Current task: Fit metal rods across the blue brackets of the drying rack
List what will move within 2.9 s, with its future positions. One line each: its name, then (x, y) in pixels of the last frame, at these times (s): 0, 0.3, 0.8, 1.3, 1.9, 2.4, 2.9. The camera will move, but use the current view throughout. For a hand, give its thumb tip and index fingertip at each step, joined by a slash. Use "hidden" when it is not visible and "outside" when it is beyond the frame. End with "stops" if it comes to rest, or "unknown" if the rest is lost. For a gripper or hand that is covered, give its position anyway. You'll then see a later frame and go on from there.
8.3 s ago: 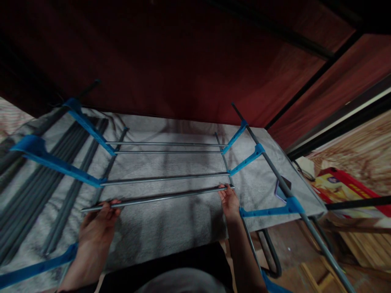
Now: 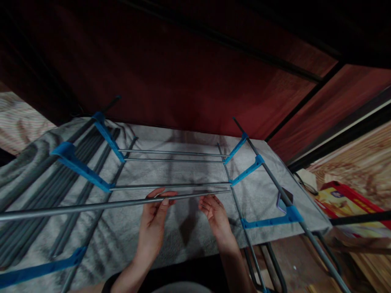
grey metal rod: (162, 199) (149, 189) (202, 160) (186, 198) (180, 204) (182, 206) (185, 201)
left hand: (169, 198)/(164, 192) (170, 190)/(166, 181) (196, 173)/(200, 164) (196, 199)/(205, 193) (176, 209)/(185, 205) (130, 213)/(137, 206) unknown
right hand: (208, 196)/(208, 198) (212, 198)/(211, 198) (216, 198)/(216, 196) (225, 196)/(227, 195) (227, 196)/(229, 197) unknown

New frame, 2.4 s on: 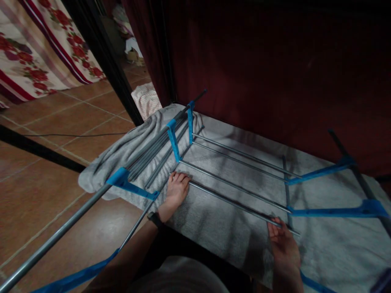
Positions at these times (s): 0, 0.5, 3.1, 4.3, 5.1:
grey metal rod: (226, 201) (227, 197) (216, 192) stops

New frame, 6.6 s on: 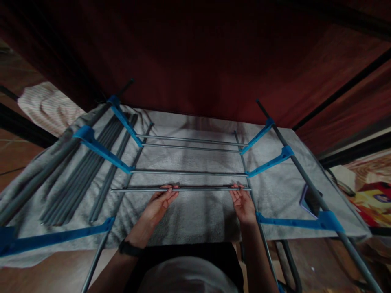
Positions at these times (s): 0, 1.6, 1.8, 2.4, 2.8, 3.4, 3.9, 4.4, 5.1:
left hand: (173, 190)/(169, 188) (125, 171)/(135, 169) (127, 171)/(132, 172) (124, 172)/(127, 173) (127, 174)/(124, 174) (109, 183)/(115, 185) (106, 187)/(114, 184) unknown
right hand: (240, 188)/(241, 187) (248, 195)/(250, 190) (248, 193)/(249, 189) (244, 190)/(242, 191) (240, 191)/(243, 190) (242, 188)/(244, 191) (240, 189)/(243, 187) (244, 186)/(246, 191) (250, 187)/(247, 188)

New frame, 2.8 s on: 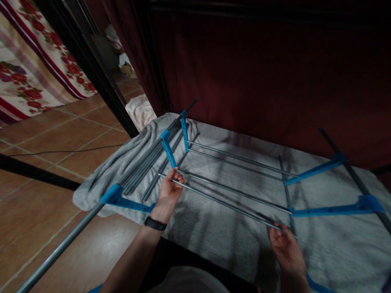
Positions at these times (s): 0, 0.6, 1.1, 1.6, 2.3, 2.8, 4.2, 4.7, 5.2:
grey metal rod: (214, 199) (223, 203) (221, 200) (219, 200) (218, 200) (217, 201) (216, 200) (219, 201) (219, 202)
left hand: (176, 170)/(175, 170) (163, 173)/(167, 176) (160, 175)/(166, 176) unknown
right hand: (279, 227)/(283, 227) (283, 224)/(285, 228) (280, 224)/(284, 224) (287, 223)/(288, 230) (295, 227)/(289, 226) (291, 232)/(290, 226) (298, 228)/(289, 227) (297, 228)/(289, 226) (293, 229)/(293, 227)

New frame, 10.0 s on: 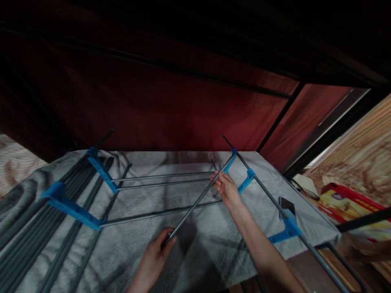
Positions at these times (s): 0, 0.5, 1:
grey metal rod: (203, 195) (204, 192) (194, 184)
left hand: (178, 237)/(177, 235) (178, 235)/(177, 239) (186, 226)/(190, 234)
right hand: (218, 172)/(217, 173) (220, 166)/(218, 166) (191, 198)/(187, 196)

